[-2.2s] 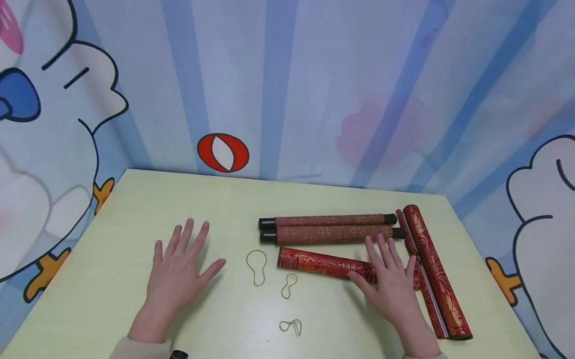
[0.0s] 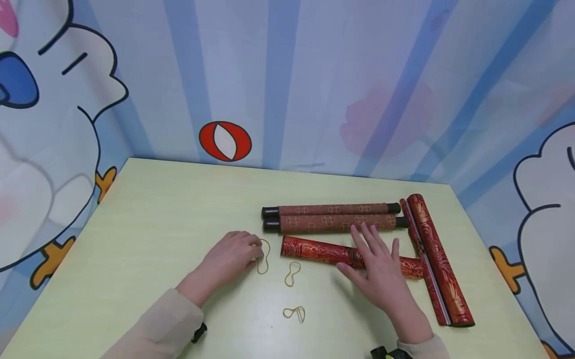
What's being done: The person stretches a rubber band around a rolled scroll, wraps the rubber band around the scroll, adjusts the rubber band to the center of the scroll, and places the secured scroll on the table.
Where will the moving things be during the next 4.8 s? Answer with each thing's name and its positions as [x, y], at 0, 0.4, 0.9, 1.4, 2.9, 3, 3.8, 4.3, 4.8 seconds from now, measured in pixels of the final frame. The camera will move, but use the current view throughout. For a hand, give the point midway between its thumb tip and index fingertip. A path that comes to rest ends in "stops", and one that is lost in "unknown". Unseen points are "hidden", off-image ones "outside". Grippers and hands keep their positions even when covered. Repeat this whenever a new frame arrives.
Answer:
yellow rubber band: [263, 255] [264, 256] [268, 252] [265, 256] [282, 235] [282, 235] [295, 230] [302, 226] [305, 221]
left hand: [258, 252] [259, 254] [261, 249] [266, 240] [286, 220] [286, 219] [293, 219] [289, 217] [286, 218]

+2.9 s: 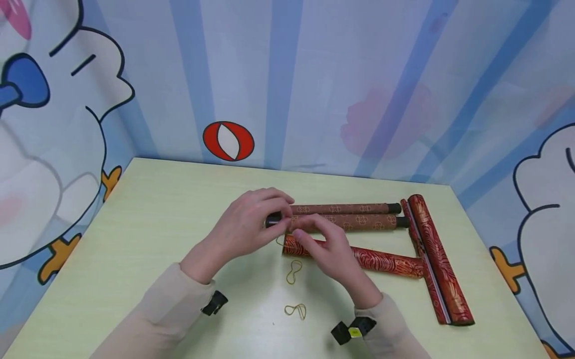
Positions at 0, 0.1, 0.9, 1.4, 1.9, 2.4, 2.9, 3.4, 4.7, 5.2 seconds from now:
yellow rubber band: [285, 232] [284, 232] [297, 228] [304, 224] [307, 219] [326, 209] [347, 215] [354, 228] [351, 233] [351, 234]
left hand: [288, 218] [288, 218] [295, 217] [291, 216] [288, 217] [295, 217] [306, 207] [319, 207] [319, 217] [317, 219]
right hand: [293, 225] [293, 226] [306, 222] [315, 219] [317, 214] [331, 204] [333, 210] [337, 222] [334, 229] [333, 230]

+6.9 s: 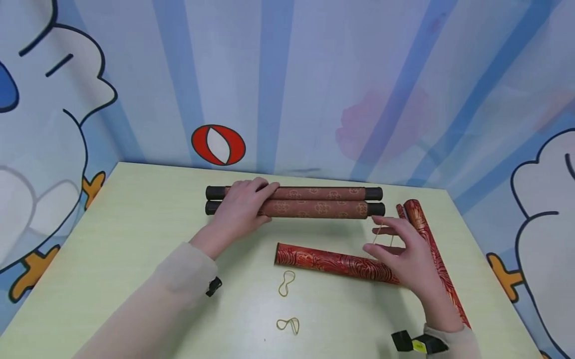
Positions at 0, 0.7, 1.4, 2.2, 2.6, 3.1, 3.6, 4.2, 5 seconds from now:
yellow rubber band: [383, 235] [393, 214] [382, 201] [364, 206] [365, 208] [361, 212] [357, 209] [357, 206] [344, 206]
brown double-rolled scroll with black ends: [295, 201] [280, 198] [280, 201] [280, 206] stops
left hand: [276, 200] [257, 197] [254, 199] [255, 203] stops
right hand: [362, 228] [375, 208] [363, 195] [350, 204] [352, 207] [354, 208] [364, 196] [352, 211] [334, 208]

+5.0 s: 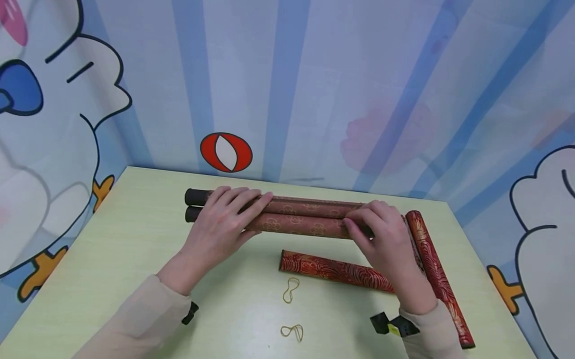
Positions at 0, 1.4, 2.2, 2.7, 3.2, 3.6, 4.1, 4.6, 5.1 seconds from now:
yellow rubber band: [351, 214] [349, 212] [351, 213] [349, 215] [351, 213] [345, 201] [339, 210] [341, 214] [352, 210]
brown double-rolled scroll with black ends: [290, 215] [297, 214] [295, 207] [292, 201] [293, 197] [286, 193] [282, 193] [281, 199] [285, 206]
left hand: [267, 211] [276, 211] [274, 207] [271, 202] [270, 197] [266, 194] [262, 195] [262, 200] [265, 206]
right hand: [341, 216] [341, 217] [337, 234] [333, 242] [325, 228] [328, 226] [332, 230] [337, 230] [347, 211]

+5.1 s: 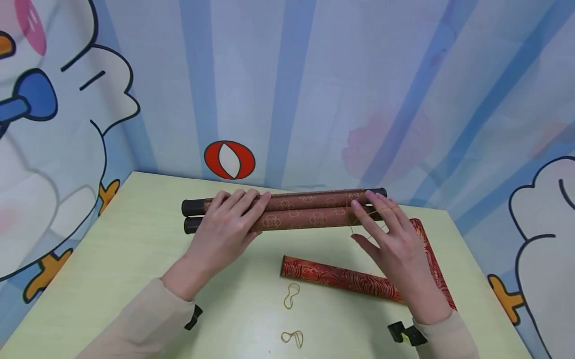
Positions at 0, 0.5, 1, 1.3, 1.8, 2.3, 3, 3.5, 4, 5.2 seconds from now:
yellow rubber band: [352, 216] [355, 211] [368, 219] [372, 219] [369, 220] [371, 220] [368, 214] [360, 220] [352, 225] [355, 231]
brown double-rolled scroll with black ends: [287, 211] [287, 211] [286, 214] [285, 216] [287, 217] [287, 217] [287, 221] [287, 224] stops
left hand: [267, 212] [267, 213] [267, 215] [266, 217] [267, 219] [266, 220] [261, 223] [261, 225] [263, 228] [265, 223]
right hand: [347, 217] [355, 209] [360, 207] [365, 207] [367, 209] [365, 210] [356, 212] [347, 221] [344, 228] [353, 219]

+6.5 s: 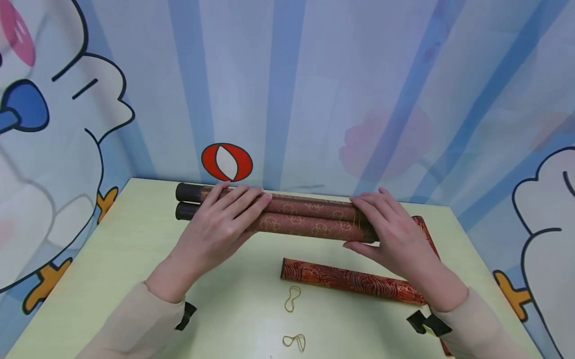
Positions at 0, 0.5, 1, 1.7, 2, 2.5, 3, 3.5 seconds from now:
yellow rubber band: [358, 218] [359, 216] [357, 216] [349, 214] [346, 214] [345, 215] stops
right hand: [342, 217] [346, 219] [354, 219] [342, 217] [335, 215] [334, 216] stops

